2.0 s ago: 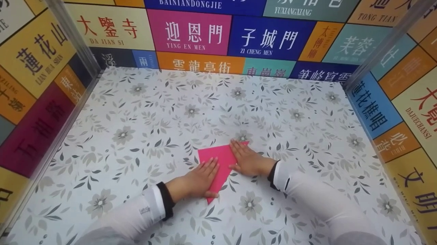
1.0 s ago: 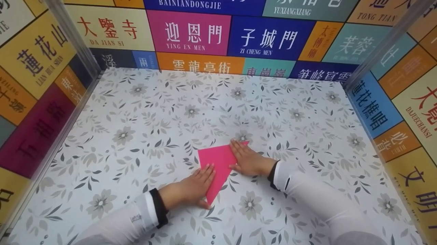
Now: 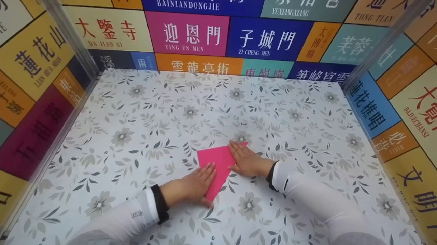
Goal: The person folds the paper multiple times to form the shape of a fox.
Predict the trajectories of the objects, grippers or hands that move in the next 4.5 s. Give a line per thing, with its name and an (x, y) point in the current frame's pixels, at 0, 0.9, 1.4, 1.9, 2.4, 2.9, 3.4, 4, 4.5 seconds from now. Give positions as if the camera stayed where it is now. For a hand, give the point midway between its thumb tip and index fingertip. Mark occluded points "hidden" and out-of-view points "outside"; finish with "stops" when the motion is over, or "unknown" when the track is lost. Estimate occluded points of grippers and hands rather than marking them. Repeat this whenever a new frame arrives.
pink origami paper: (218, 165) (218, 166) (219, 166) (219, 166) (219, 165) (219, 164) (219, 162) (223, 157) (226, 131)
right hand: (232, 153) (232, 153) (239, 142) (242, 142) (243, 141) (242, 138) (243, 135) (245, 120) (259, 121)

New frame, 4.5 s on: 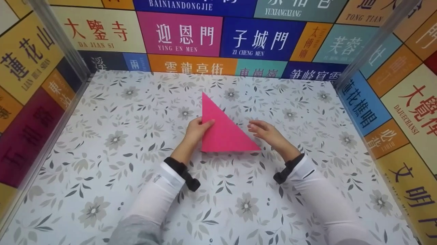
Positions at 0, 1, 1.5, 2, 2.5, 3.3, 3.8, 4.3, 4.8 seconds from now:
pink origami paper: (222, 132) (226, 130) (232, 137) (234, 143) (233, 146) (233, 148) stops
left hand: (217, 118) (216, 122) (195, 111) (224, 123) unknown
right hand: (254, 121) (260, 123) (267, 126) (266, 129) (264, 132) (265, 126) (240, 147) (238, 152) (238, 152)

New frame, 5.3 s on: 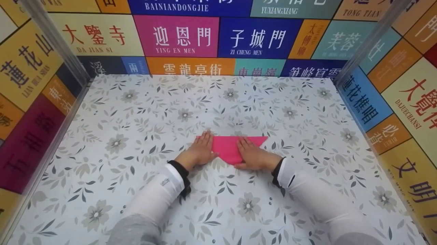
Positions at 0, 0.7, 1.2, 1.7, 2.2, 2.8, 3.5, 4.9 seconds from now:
right hand: (239, 150) (246, 150) (247, 149) (249, 147) (248, 144) (247, 142) (247, 140) (240, 138)

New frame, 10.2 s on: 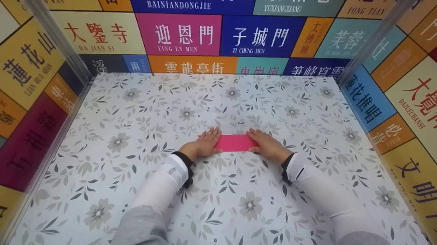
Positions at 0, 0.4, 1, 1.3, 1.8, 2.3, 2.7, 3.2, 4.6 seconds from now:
right hand: (252, 138) (252, 138) (252, 138) (252, 139) (252, 139) (252, 139) (254, 138) (265, 133) (264, 133)

